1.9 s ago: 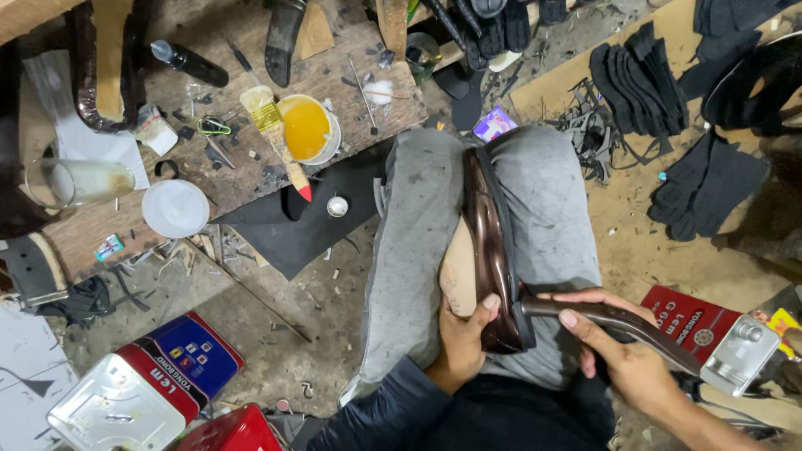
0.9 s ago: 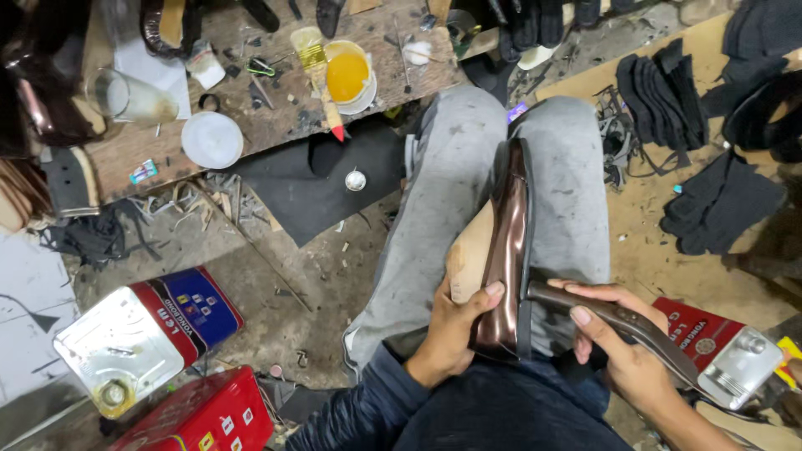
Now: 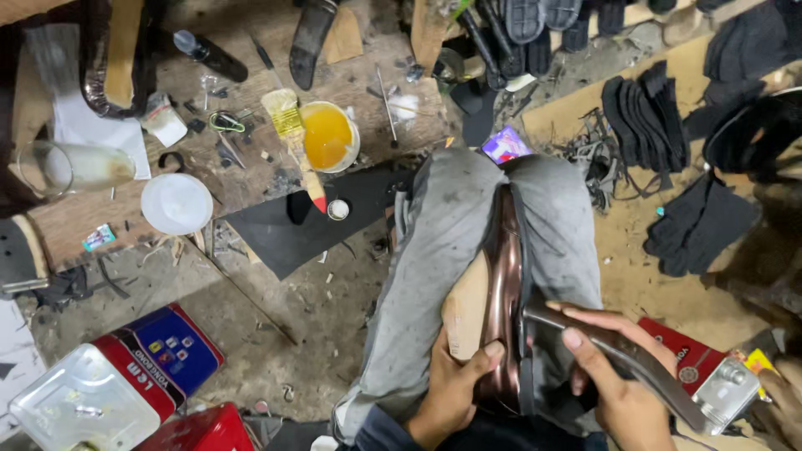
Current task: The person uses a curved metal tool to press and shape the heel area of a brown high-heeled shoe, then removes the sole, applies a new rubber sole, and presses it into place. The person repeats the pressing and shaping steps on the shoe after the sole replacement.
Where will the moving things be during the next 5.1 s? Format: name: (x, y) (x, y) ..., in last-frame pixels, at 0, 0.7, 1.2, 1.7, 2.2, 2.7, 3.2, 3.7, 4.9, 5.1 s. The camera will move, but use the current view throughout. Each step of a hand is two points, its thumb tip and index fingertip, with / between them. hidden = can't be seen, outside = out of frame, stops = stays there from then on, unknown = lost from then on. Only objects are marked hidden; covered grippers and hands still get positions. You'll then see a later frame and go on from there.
brown shoe with black rubber sole on wooden last: (496, 301) (498, 302) (499, 300) (491, 300) (498, 347) (482, 333) (485, 329) (489, 326) (483, 344) (489, 350)
curved metal hammer with black handle: (612, 347) (619, 300) (619, 279) (614, 238) (592, 336) (579, 330) (606, 320) (607, 277) (608, 249) (603, 276)
left hand: (496, 348)/(480, 307) (499, 351)/(484, 310) (502, 357)/(482, 312) (496, 347)/(477, 313) (447, 328)/(459, 278) (491, 207)/(531, 237) (486, 206)/(525, 243) (489, 209)/(525, 247) (491, 226)/(521, 221) (535, 350)/(504, 244)
right hand: (572, 336)/(568, 316) (575, 299)/(571, 278) (576, 277)/(569, 258) (553, 259)/(550, 239) (593, 308)/(563, 299) (569, 321)/(551, 301) (558, 314)/(549, 296) (561, 279)/(554, 263) (559, 251)/(563, 238) (561, 297)/(573, 272)

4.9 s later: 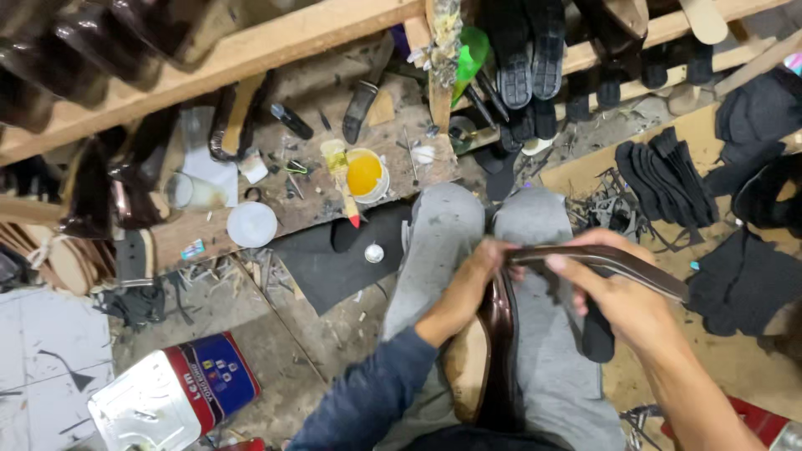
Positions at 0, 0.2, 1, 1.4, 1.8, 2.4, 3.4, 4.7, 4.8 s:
brown shoe with black rubber sole on wooden last: (491, 351) (489, 343) (494, 262) (481, 241) (432, 197) (520, 280) (472, 216) (475, 219) (478, 224)
curved metal hammer with black handle: (599, 263) (602, 292) (661, 278) (750, 285) (581, 340) (600, 338) (552, 283) (524, 278) (526, 282)
left hand: (493, 242)/(524, 244) (529, 341)/(501, 253) (525, 285)/(515, 216) (513, 265)/(493, 196) (476, 205)/(402, 138) (474, 310)/(462, 259) (421, 195)/(417, 192) (401, 196)/(405, 185) (407, 199)/(410, 189)
right hand: (554, 265)/(561, 257) (564, 311)/(575, 290) (631, 348)/(608, 329) (642, 342)/(627, 319) (572, 358)/(581, 340) (567, 348)/(559, 345) (534, 293)/(542, 276) (510, 296)/(515, 292) (509, 298)/(513, 292)

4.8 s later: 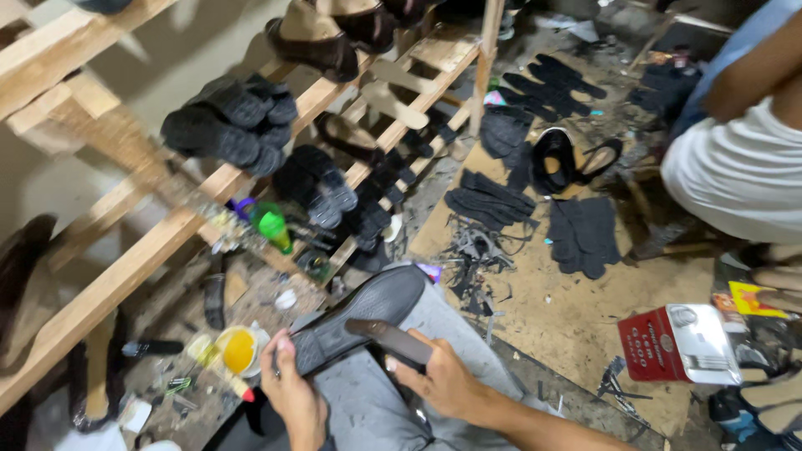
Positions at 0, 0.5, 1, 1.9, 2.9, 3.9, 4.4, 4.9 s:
brown shoe with black rubber sole on wooden last: (355, 322) (363, 312) (362, 310) (357, 316) (363, 305) (365, 305) (361, 305) (357, 309)
curved metal hammer with black handle: (399, 342) (493, 337) (422, 359) (433, 293) (359, 339) (322, 350) (359, 339) (392, 317)
left hand: (283, 342)/(284, 333) (295, 337)/(293, 330) (294, 333)/(296, 326) (288, 338)/(290, 331) (265, 336)/(292, 324) (255, 342)/(287, 321) stops
right hand: (393, 363)/(397, 356) (475, 384)/(455, 356) (385, 380)/(379, 361) (438, 326)/(438, 306) (379, 355)/(373, 344) (349, 358)/(346, 354) (362, 356)/(365, 345) (408, 345)/(413, 330)

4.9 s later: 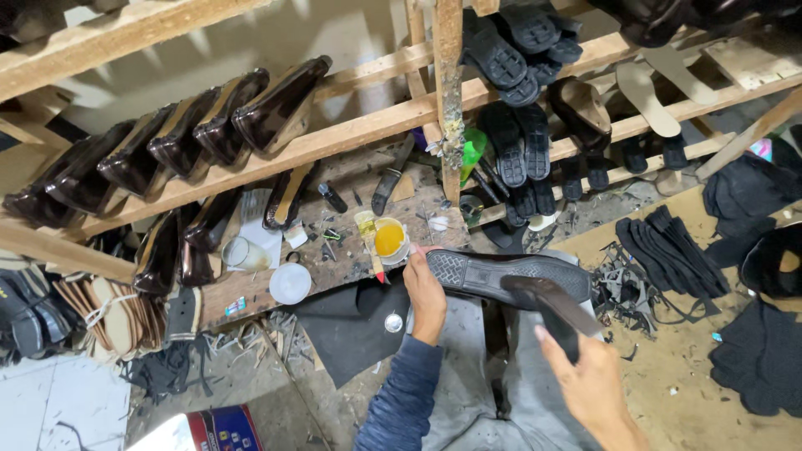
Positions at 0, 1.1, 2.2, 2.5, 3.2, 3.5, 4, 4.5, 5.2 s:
brown shoe with black rubber sole on wooden last: (505, 277) (510, 294) (542, 279) (549, 274) (501, 332) (492, 343) (500, 350) (498, 342) (501, 321)
curved metal hammer with black handle: (558, 307) outside stops
left hand: (413, 251)/(436, 251) (472, 309)/(445, 270) (410, 310)/(424, 285) (411, 296)/(428, 273) (414, 271)/(433, 247) (404, 271)/(434, 255) (408, 270)/(436, 263) (403, 259)/(442, 241) (469, 281)/(477, 254)
right hand: (540, 339)/(550, 329) (598, 428)/(604, 423) (634, 294)/(609, 258) (654, 291)/(610, 257) (542, 410)/(548, 336) (530, 408)/(532, 376) (534, 409)/(537, 379) (518, 418)/(554, 367) (504, 415)/(540, 330)

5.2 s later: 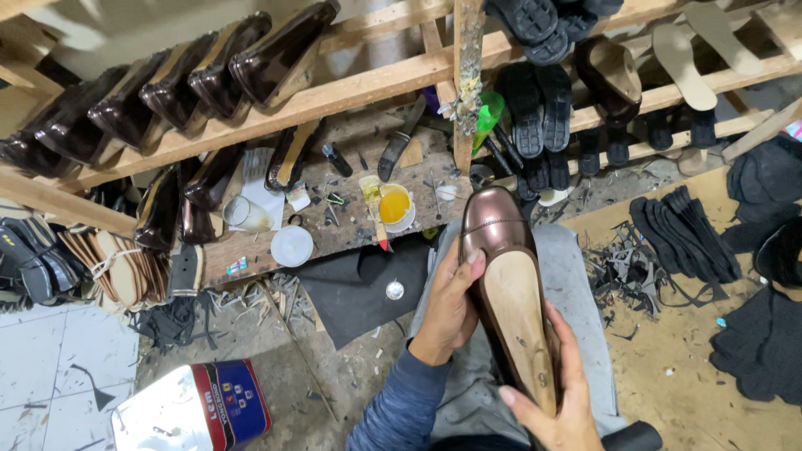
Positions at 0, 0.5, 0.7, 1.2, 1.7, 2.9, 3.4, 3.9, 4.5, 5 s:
brown shoe with black rubber sole on wooden last: (511, 301) (533, 294) (546, 286) (593, 282) (701, 61) (657, 60) stops
brown soleless shoe on wooden last: (283, 56) (283, 56) (283, 56) (283, 56) (283, 56) (283, 56) (297, 27) (321, 79) (517, 254) (378, 140)
left hand: (478, 254)/(487, 226) (453, 221)/(460, 185) (465, 230)/(457, 190) (465, 259)/(470, 240) (497, 261)/(506, 248) (309, 144)/(286, 121) (309, 45)/(239, 16) (337, 131)/(279, 109) (502, 334)/(464, 284) (373, 209)/(334, 184)
right hand: (503, 390)/(547, 309) (595, 360)/(560, 304) (609, 331)/(561, 297) (605, 326)/(609, 302) (690, 82)/(718, 67) (470, 305)/(453, 286) (464, 299)/(454, 282) (488, 285)/(482, 270) (521, 254)/(518, 238) (526, 265)/(532, 225)

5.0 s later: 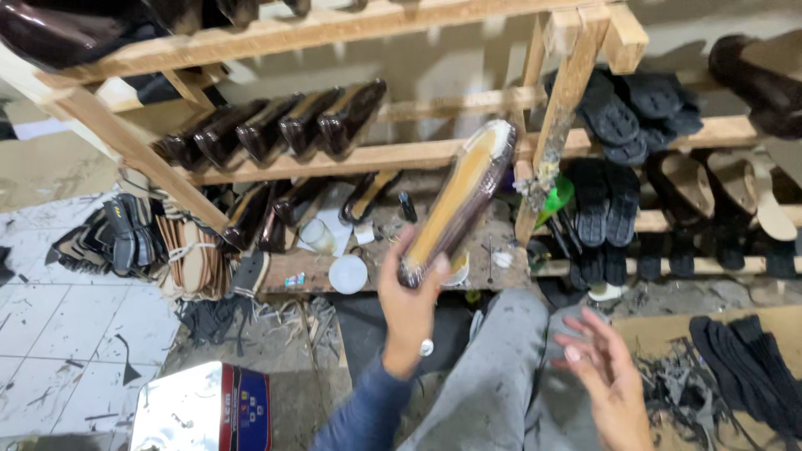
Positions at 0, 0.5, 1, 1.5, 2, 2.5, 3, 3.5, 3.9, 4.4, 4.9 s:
brown soleless shoe on wooden last: (457, 203) (408, 105) (410, 117) stops
brown soleless shoe on wooden last: (367, 197) (368, 195) (369, 194) (375, 236) (381, 281) (487, 307) (523, 364) (497, 328) (496, 327) (489, 323) (486, 356)
left hand: (442, 261)/(412, 232) (424, 139)/(399, 94) (377, 207)/(364, 188) (384, 182)/(365, 176) (363, 280)/(376, 280) (458, 313)/(493, 307) (527, 319)/(531, 294) (505, 293)/(503, 275) (505, 303)/(501, 282) (497, 286)/(493, 274) (492, 324)/(492, 313)
right hand: (574, 352)/(586, 314) (555, 345)/(569, 317) (544, 353)/(544, 332) (537, 352)/(535, 337) (558, 372)/(555, 359) (547, 378)/(558, 341) (528, 436)/(555, 363) (586, 336)/(576, 325) (573, 344)/(563, 337) (560, 319)/(550, 306) (609, 321)/(603, 311)

